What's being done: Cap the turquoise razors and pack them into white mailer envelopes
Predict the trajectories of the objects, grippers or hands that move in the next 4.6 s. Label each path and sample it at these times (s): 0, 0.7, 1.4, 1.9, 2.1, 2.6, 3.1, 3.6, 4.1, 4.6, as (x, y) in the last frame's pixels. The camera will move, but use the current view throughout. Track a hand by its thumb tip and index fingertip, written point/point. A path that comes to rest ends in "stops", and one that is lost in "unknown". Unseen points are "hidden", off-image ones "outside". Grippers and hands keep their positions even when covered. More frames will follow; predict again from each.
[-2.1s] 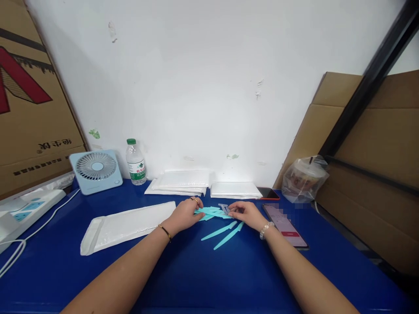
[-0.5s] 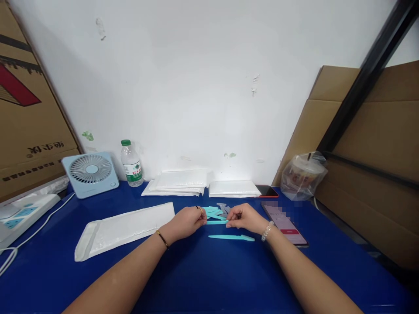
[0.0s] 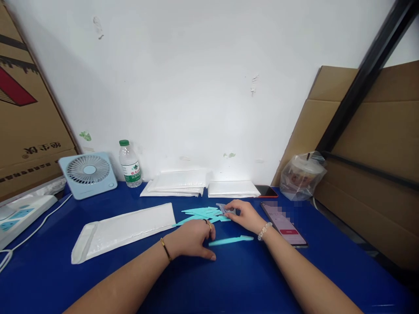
turquoise razor: (230, 240) (218, 232) (218, 226) stops
turquoise razor: (216, 220) hidden hidden (217, 219) (218, 218) (206, 197) (210, 197) (211, 207) (209, 198) (210, 201)
clear razor cap: hidden hidden hidden hidden (232, 216) (243, 199) (234, 197) (233, 199) (229, 200) (228, 203)
left hand: (215, 253)/(212, 239) (211, 236)/(210, 233) (209, 228)/(208, 230) (206, 219)/(204, 222) (206, 218)/(205, 220) (194, 204)/(192, 207) (198, 204)/(196, 208) (198, 202)/(196, 207) (195, 197)/(193, 201) (196, 199)/(194, 202)
right hand: (226, 215)/(224, 210) (229, 234)/(227, 235) (225, 229)/(226, 229) (229, 221)/(230, 222) (229, 220)/(230, 220) (240, 201)/(240, 199) (239, 201)/(237, 195) (236, 200)/(235, 198) (233, 202)/(229, 200) (233, 203)/(228, 203)

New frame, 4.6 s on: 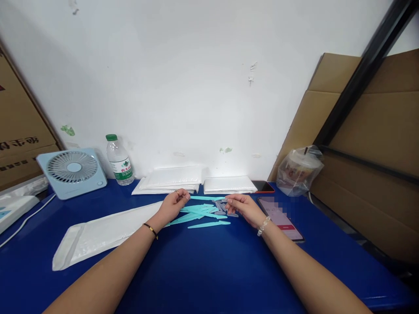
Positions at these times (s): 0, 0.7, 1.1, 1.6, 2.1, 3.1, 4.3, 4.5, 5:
turquoise razor: (206, 198) (209, 224) stops
turquoise razor: hidden (200, 214) (205, 213) (208, 205) (207, 200) (208, 201) (211, 209) (212, 215) (210, 219)
clear razor cap: hidden (232, 211) (232, 219) (228, 208) (231, 198) (226, 200) (224, 208) (223, 213) (226, 217)
left hand: (191, 196)/(189, 200) (199, 219)/(197, 214) (197, 213)/(194, 215) (194, 204)/(193, 208) (193, 201)/(191, 206) (194, 202)/(192, 207) (199, 213)/(196, 217) (201, 216)/(197, 220) (193, 211)/(192, 212)
right hand: (229, 200)/(225, 199) (232, 210)/(231, 211) (231, 214)/(234, 215) (233, 208)/(233, 208) (234, 198)/(232, 197) (230, 200)/(229, 197) (226, 209)/(224, 207) (225, 213)/(224, 212) (228, 208)/(223, 209)

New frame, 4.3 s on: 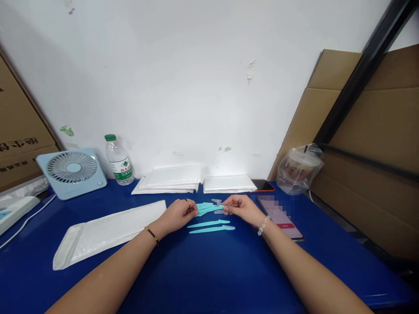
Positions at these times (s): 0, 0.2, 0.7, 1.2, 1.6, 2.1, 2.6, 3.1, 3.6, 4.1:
turquoise razor: (210, 208) (211, 214) (210, 218) (210, 218) (210, 218) (210, 218) (210, 218) (210, 218) hidden hidden
turquoise razor: hidden hidden (201, 205) (200, 202) (199, 200) (202, 205) (206, 208) (206, 209) (206, 214) (204, 228)
clear razor cap: (223, 207) (223, 212) (225, 216) (225, 216) (225, 216) (225, 216) (225, 216) hidden hidden hidden
clear razor cap: hidden hidden hidden (225, 206) (228, 200) (227, 200) (220, 203) (216, 207) (215, 213) hidden
left hand: (198, 212)/(195, 216) (200, 215)/(197, 219) (193, 210)/(191, 211) (194, 204)/(192, 206) (194, 202)/(198, 197) (198, 207)/(203, 202) (200, 208)/(206, 204) (202, 210)/(207, 207) (204, 216)/(208, 212) (195, 211)/(197, 209)
right hand: (225, 208)/(223, 206) (224, 212)/(224, 211) (227, 207)/(223, 208) (230, 207)/(225, 206) (230, 200)/(229, 201) (227, 201)/(227, 200) (223, 202)/(225, 202) (220, 207)/(221, 208) (218, 214)/(220, 214) (231, 202)/(229, 201)

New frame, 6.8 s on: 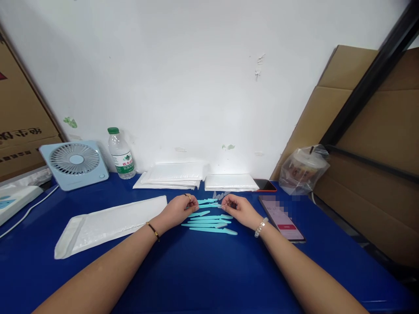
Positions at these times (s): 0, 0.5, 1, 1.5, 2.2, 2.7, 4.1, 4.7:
turquoise razor: (208, 206) (214, 212) (210, 212) (210, 212) (210, 212) (210, 212) hidden hidden
clear razor cap: hidden hidden (238, 210) (228, 202) (220, 202) (220, 204) (217, 206) (217, 206)
left hand: (199, 206)/(196, 209) (199, 213)/(199, 212) (194, 212)/(193, 215) (195, 211)/(197, 211) (199, 210)/(204, 207) (202, 212)/(204, 210) stops
right hand: (223, 206)/(224, 207) (231, 206)/(229, 205) (241, 211)/(241, 210) (232, 204)/(231, 204) (224, 206)/(219, 204) (226, 205)/(222, 207) (224, 209)/(218, 213) (225, 209)/(218, 213)

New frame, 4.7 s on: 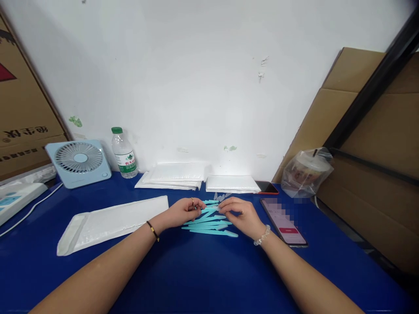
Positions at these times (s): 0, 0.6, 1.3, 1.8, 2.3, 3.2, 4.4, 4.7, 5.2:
left hand: (204, 213)/(206, 211) (204, 213)/(206, 212) (204, 220)/(208, 212) (203, 218)/(206, 216) (199, 211)/(200, 211) (208, 226)/(212, 212) (205, 220)/(212, 213) stops
right hand: (226, 211)/(219, 214) (226, 212)/(219, 215) (233, 203)/(226, 203) (231, 210)/(223, 208) (224, 217)/(223, 215) (221, 216)/(212, 211) stops

